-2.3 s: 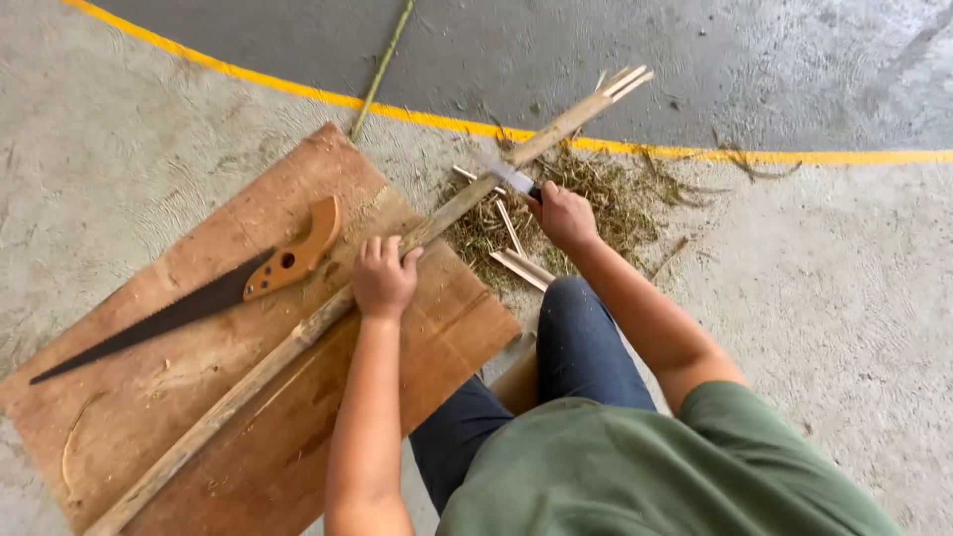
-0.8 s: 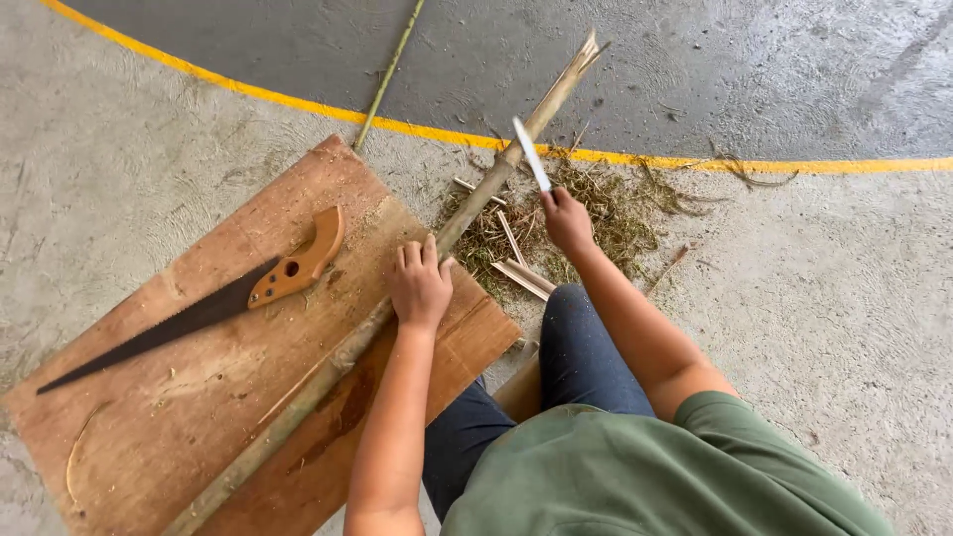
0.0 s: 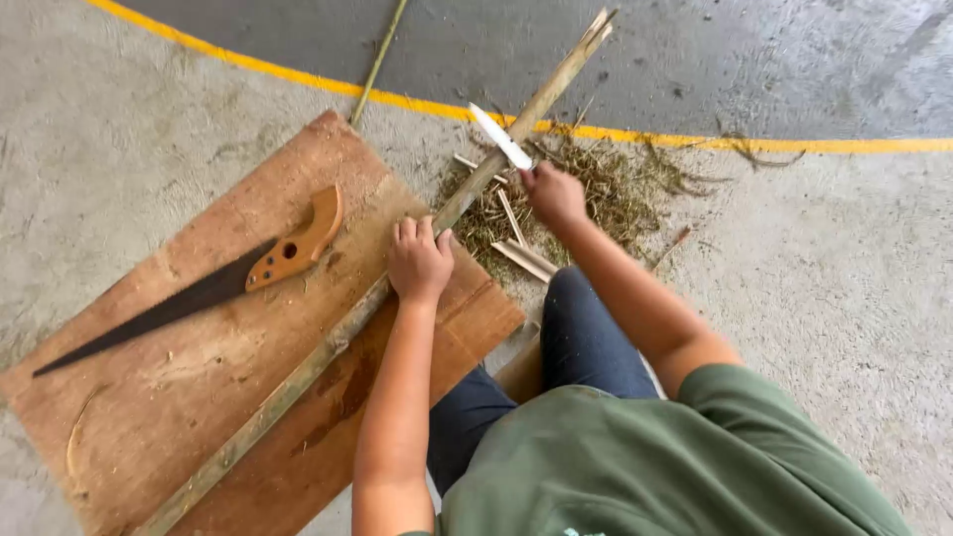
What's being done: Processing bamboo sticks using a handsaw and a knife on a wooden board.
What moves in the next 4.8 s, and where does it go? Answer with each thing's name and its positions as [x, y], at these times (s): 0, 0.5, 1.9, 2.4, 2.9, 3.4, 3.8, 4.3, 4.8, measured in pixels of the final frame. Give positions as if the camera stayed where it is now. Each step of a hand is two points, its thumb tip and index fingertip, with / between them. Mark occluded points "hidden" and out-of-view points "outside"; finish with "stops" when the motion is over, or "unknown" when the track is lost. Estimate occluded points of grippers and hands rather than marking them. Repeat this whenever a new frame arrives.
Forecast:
long pale bamboo pole: [450, 213] [459, 207] [449, 225] [442, 225] [430, 246] [433, 242] [438, 243] [436, 233] [435, 243]
black-handled knife: [509, 147] [469, 226] [497, 174] [513, 149] [515, 140] [465, 220] [461, 219] [529, 121] [474, 202]
left hand: [447, 234]/[429, 223] [452, 240]/[432, 227] [450, 238]/[433, 230] [430, 238]/[411, 221] [421, 258]/[405, 253] [432, 256]/[414, 245] stops
right hand: [515, 194]/[522, 199] [505, 235]/[512, 232] [520, 202]/[529, 206] [526, 168]/[544, 183] [519, 169]/[534, 188] [511, 226]/[518, 223] [494, 218]/[505, 224] [541, 153]/[561, 168] [515, 207]/[532, 203]

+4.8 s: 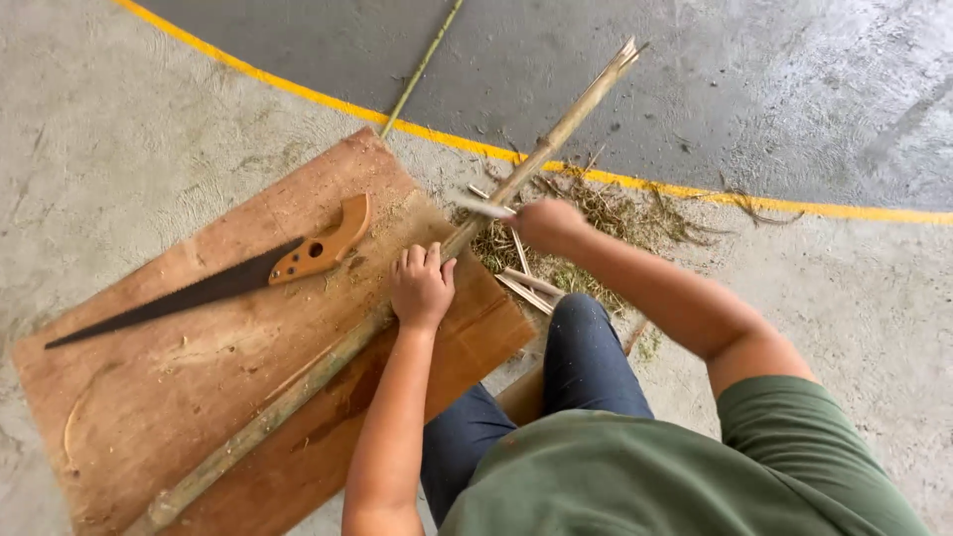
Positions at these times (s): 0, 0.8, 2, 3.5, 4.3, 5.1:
long pale bamboo pole: [456, 243] [458, 238] [454, 226] [453, 235] [447, 225] [448, 229]
black-handled knife: [494, 211] [492, 212] [541, 140] [509, 200] [498, 197] [562, 159]
left hand: [453, 255]/[437, 240] [450, 249]/[433, 236] [453, 249]/[433, 243] [450, 238]/[433, 239] [448, 246]/[428, 231] [447, 235]/[428, 228]
right hand: [532, 219]/[548, 218] [538, 209]/[550, 212] [539, 182]/[552, 195] [542, 222]/[549, 223] [521, 220]/[527, 227] [556, 190]/[563, 199]

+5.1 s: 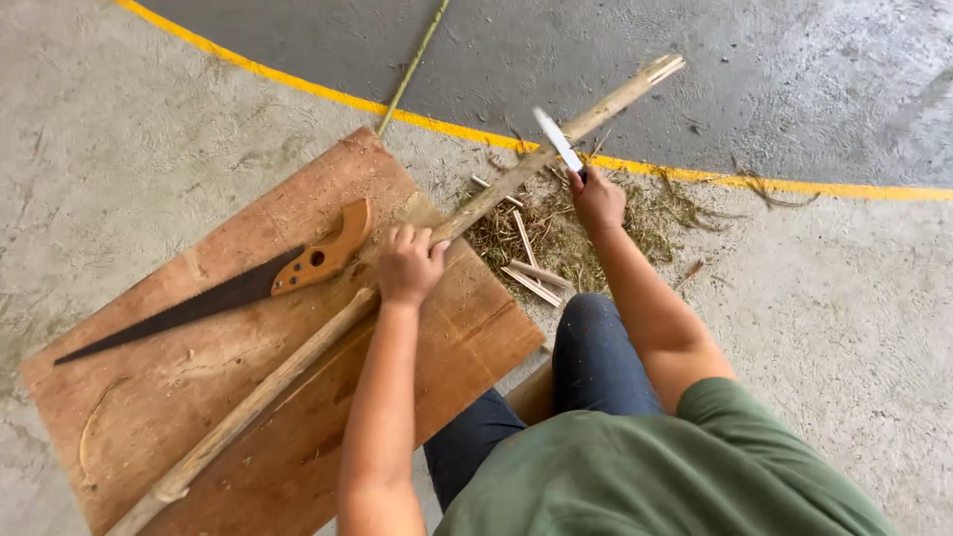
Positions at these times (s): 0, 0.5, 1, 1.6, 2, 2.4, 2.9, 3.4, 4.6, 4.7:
long pale bamboo pole: [447, 231] [452, 220] [452, 231] [460, 215] [448, 237] [445, 232] [459, 221] [456, 219] [473, 242] [469, 235]
black-handled knife: [564, 149] [495, 200] [562, 165] [621, 165] [482, 223] [482, 220] [522, 178] [498, 190] [506, 216] [505, 221]
left hand: [446, 237]/[427, 230] [448, 235]/[429, 232] [451, 234]/[434, 229] [451, 234]/[434, 229] [449, 243]/[427, 233] [450, 240]/[427, 237] [461, 242]/[442, 223] [450, 234]/[432, 233] [471, 248]/[442, 248] [471, 250]/[440, 250]
right hand: [559, 182]/[567, 190] [526, 205]/[538, 214] [561, 197]/[569, 196] [629, 193]/[629, 205] [493, 239]/[511, 244] [495, 236]/[518, 239] [531, 201]/[544, 216] [511, 210]/[523, 222] [524, 232]/[539, 244] [525, 237]/[544, 244]

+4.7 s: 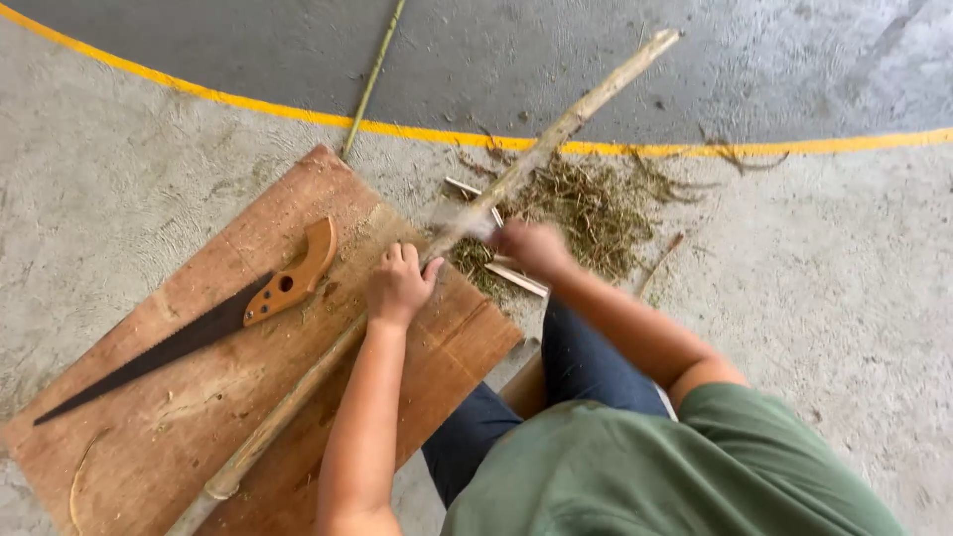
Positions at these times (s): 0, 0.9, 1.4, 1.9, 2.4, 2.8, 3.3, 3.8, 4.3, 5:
black-handled knife: [475, 226] [491, 219] [461, 235] [454, 253] [520, 144] [494, 177] [467, 220] [460, 237] [527, 157] [464, 240]
right hand: [496, 240]/[517, 245] [513, 242]/[523, 250] [492, 245]/[506, 250] [481, 256]/[498, 260] [528, 208]/[537, 215] [513, 214]/[524, 218] [506, 220]/[527, 229] [487, 240]/[502, 246] [533, 202]/[539, 204] [481, 242]/[503, 252]

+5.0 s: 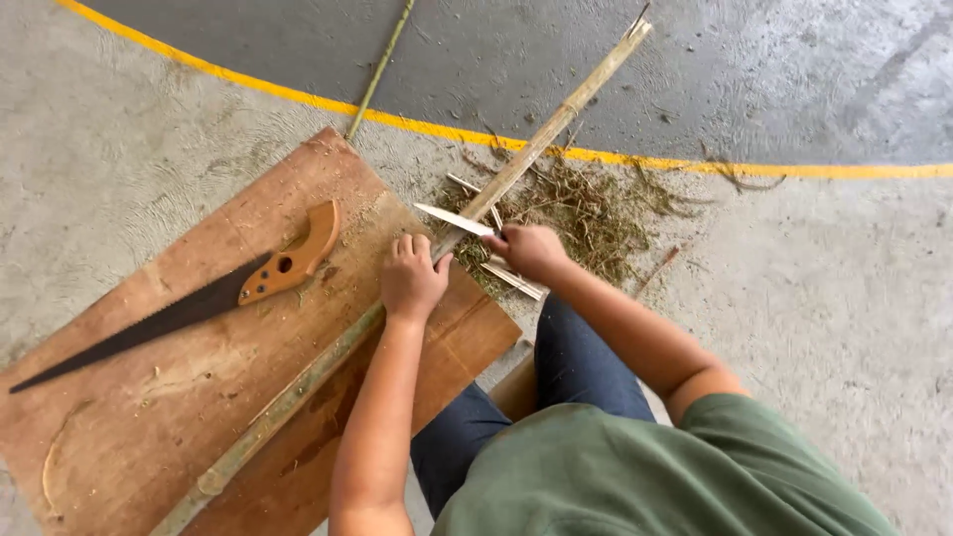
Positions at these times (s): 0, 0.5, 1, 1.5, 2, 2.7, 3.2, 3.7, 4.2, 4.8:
black-handled knife: [468, 225] [549, 130] [472, 188] [487, 205] [574, 111] [561, 114] [559, 120] [522, 169] [484, 221] [601, 92]
left hand: [448, 248]/[421, 239] [447, 245]/[422, 240] [446, 242]/[420, 236] [447, 243]/[420, 238] [451, 245]/[426, 244] [451, 250]/[429, 233] [453, 246]/[435, 233] [459, 252]/[442, 238] [456, 251]/[437, 237] [428, 256]/[411, 247]
right hand: [485, 228]/[506, 240] [552, 167]/[562, 185] [487, 207]/[507, 219] [523, 205]/[528, 211] [575, 161]/[579, 175] [569, 144]/[581, 155] [563, 170]/[568, 177] [565, 183]/[571, 184] [524, 217]/[536, 219] [602, 122]/[611, 140]

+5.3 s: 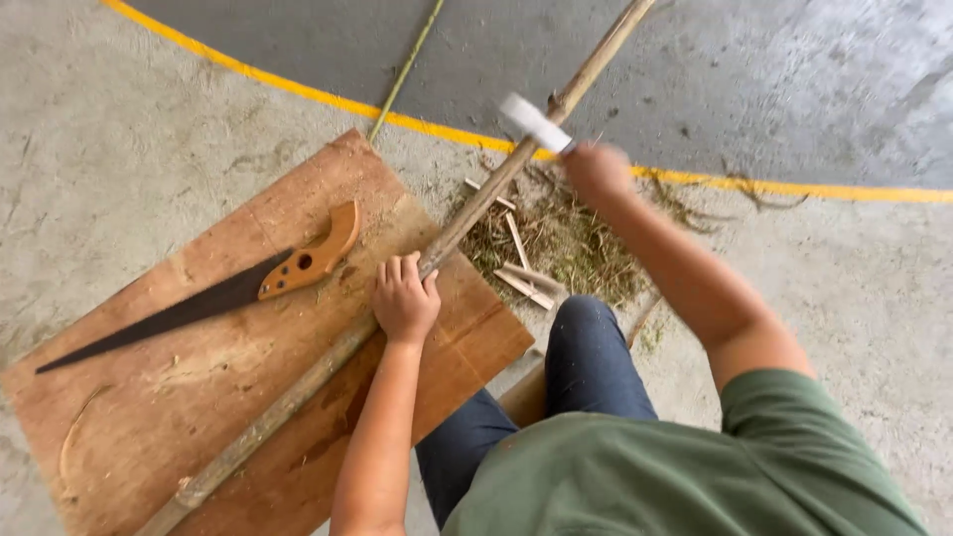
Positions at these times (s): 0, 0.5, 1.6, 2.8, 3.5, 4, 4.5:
long pale bamboo pole: [436, 253] [432, 252] [384, 296] [402, 286] [464, 240] stops
black-handled knife: [546, 132] [450, 238] [558, 123] [484, 227] [585, 157] [508, 226] [511, 198]
left hand: [434, 262]/[416, 248] [434, 261]/[416, 250] [439, 256]/[418, 246] [477, 256]/[461, 246] [475, 249]/[456, 245] [473, 247]/[456, 243] [467, 250]/[451, 239]
right hand: [555, 157]/[569, 168] [491, 233]/[501, 233] [555, 170]/[564, 181] [519, 247]/[532, 253] [574, 205]/[578, 220] [552, 242]/[557, 246] [539, 214]/[544, 220]

